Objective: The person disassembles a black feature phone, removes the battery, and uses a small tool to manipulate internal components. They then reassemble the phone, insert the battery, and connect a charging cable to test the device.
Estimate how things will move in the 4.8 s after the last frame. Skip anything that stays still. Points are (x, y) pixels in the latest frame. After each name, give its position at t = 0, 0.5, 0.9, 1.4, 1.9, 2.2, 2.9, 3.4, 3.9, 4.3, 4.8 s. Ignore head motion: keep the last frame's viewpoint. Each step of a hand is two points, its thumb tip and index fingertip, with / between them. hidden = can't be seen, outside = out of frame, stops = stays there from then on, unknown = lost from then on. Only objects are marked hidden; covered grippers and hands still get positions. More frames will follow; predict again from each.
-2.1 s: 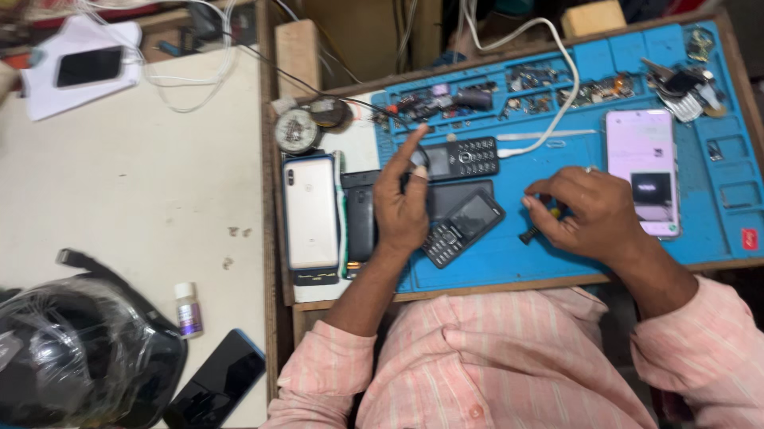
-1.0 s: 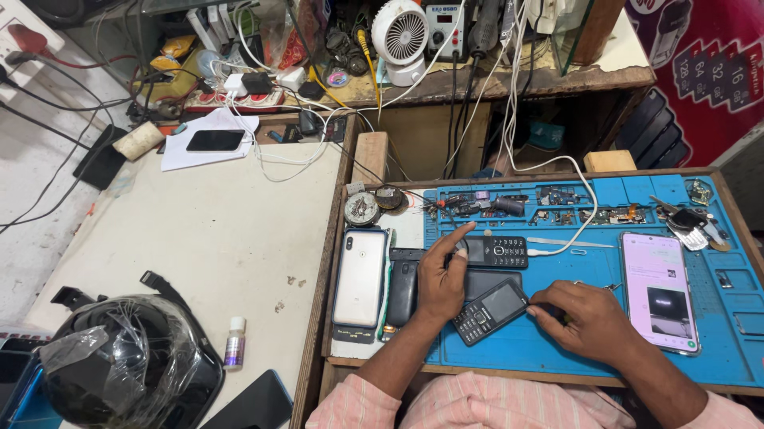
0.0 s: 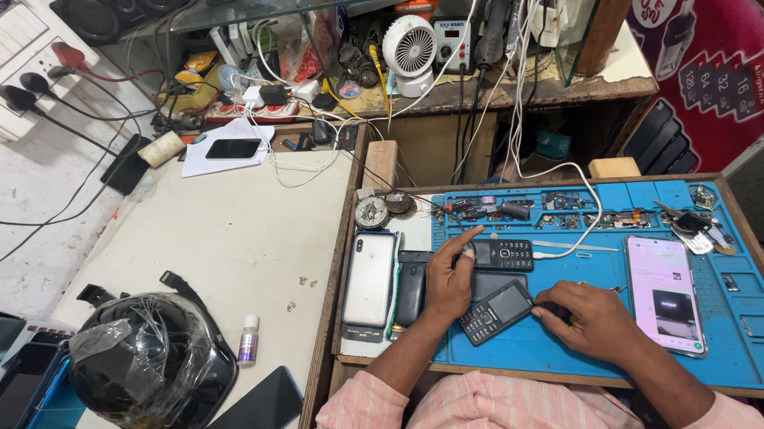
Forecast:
thin black cable: (392, 187) (393, 189) (396, 189) (421, 197) (441, 203) (432, 197) (448, 199) (448, 198) (452, 196) (429, 197) (397, 199)
left hand: (470, 255)/(480, 228) (470, 254)/(482, 229) (473, 257)/(484, 231) (477, 260)/(488, 236) (459, 256)/(473, 232) (447, 253)/(458, 231) (462, 259)/(476, 235) (462, 259)/(475, 235) (467, 253)/(479, 231) (479, 258)/(492, 245) (479, 261)/(492, 251)
right hand: (536, 316)/(535, 301) (537, 315)/(536, 300) (539, 318)/(541, 306) (557, 324)/(560, 312) (576, 331)/(577, 320) (576, 333)/(578, 320) (579, 334)/(580, 322) (578, 333)/(580, 320) (576, 330)/(578, 318) (578, 310)/(579, 297) (500, 227)/(498, 211)

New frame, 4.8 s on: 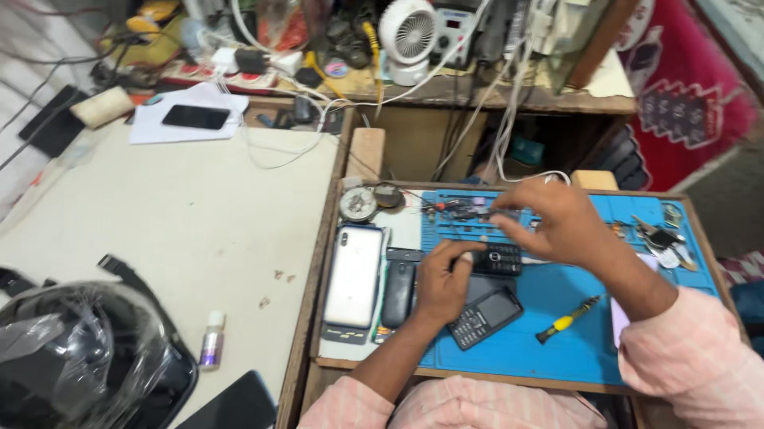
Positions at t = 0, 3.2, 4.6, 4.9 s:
thin black cable: (388, 182) (402, 189) (420, 153) (428, 156)
left hand: (468, 255)/(481, 246) (498, 287)/(508, 278) (496, 260)/(507, 249) (496, 255)/(500, 246)
right hand: (497, 224)/(497, 207) outside (707, 280)/(735, 263) (536, 311)/(545, 282)

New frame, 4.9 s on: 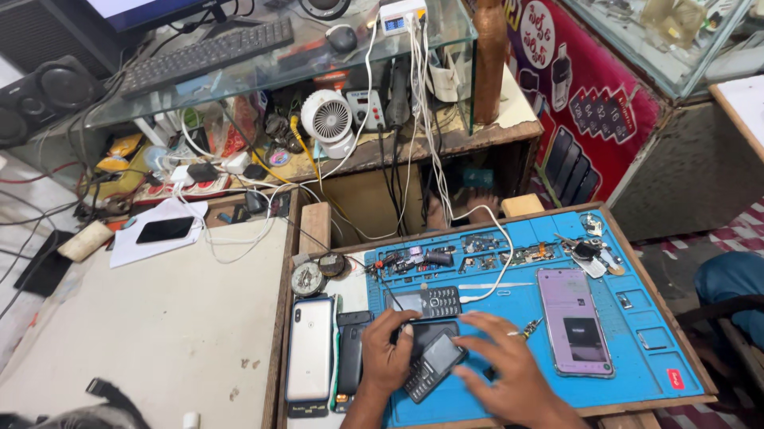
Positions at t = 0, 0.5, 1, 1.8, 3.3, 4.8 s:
thin black cable: (332, 251) (334, 260) (344, 260) (362, 258) (356, 253) (368, 264)
left hand: (412, 325)/(417, 315) (418, 340)/(420, 305) (424, 341)/(429, 312) (405, 334)/(410, 308) (394, 327)/(399, 300) (416, 334)/(421, 306)
right hand: (458, 371)/(458, 341) (424, 354)/(418, 331) (430, 350)/(424, 323) (422, 354)/(420, 329) (423, 358)/(411, 324) (419, 360)/(414, 327)

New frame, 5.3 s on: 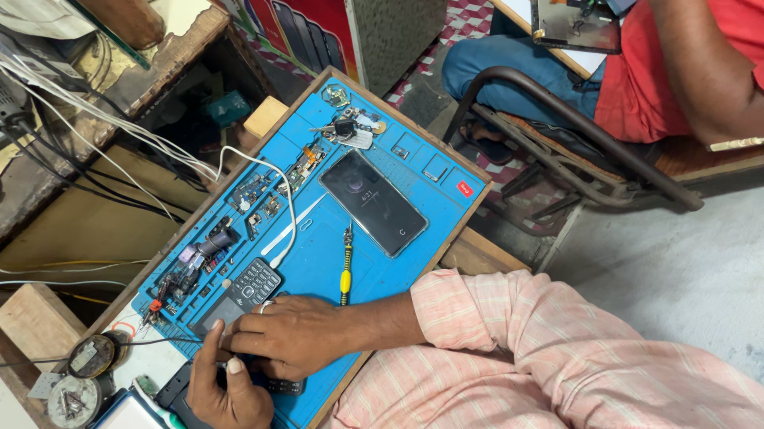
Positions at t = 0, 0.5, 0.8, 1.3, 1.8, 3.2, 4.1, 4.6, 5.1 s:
thin black cable: (98, 348) (74, 371) (58, 385) (31, 411) (14, 426) outside outside outside outside
left hand: (232, 357)/(216, 323) (231, 356)/(218, 326) (228, 362)/(216, 332) (212, 375)/(197, 341) (207, 379)/(192, 347) (228, 389)/(201, 364) (216, 400)/(188, 371) (213, 401)/(188, 369) (207, 404)/(188, 371)
right hand: (260, 372)/(228, 348) (265, 368)/(234, 350) (262, 372)/(228, 352) (253, 371)/(236, 355) (250, 372)/(233, 356) (258, 384)/(250, 364) (252, 384)/(243, 367) stops

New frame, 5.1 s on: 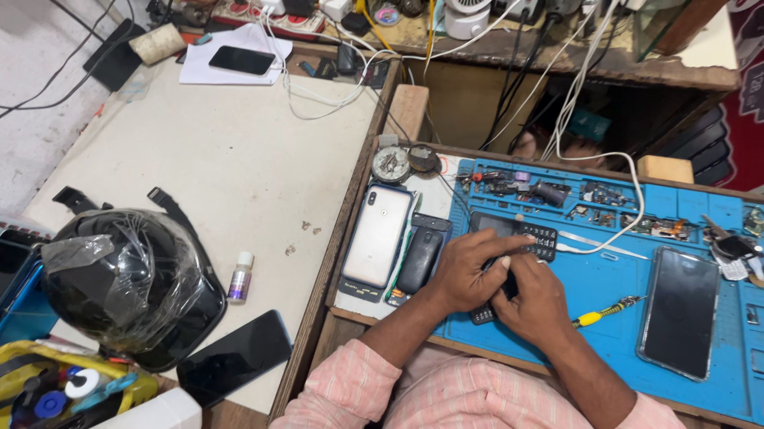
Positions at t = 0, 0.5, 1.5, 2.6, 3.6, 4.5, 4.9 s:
thin black cable: (424, 157) (430, 157) (433, 159) (441, 153) stops
left hand: (508, 263)/(528, 237) (510, 259)/(531, 236) (478, 233)/(491, 208) (488, 233)/(502, 213) stops
right hand: (495, 282)/(505, 268) (496, 284)/(508, 269) (493, 238)/(491, 226) (496, 244)/(496, 232) stops

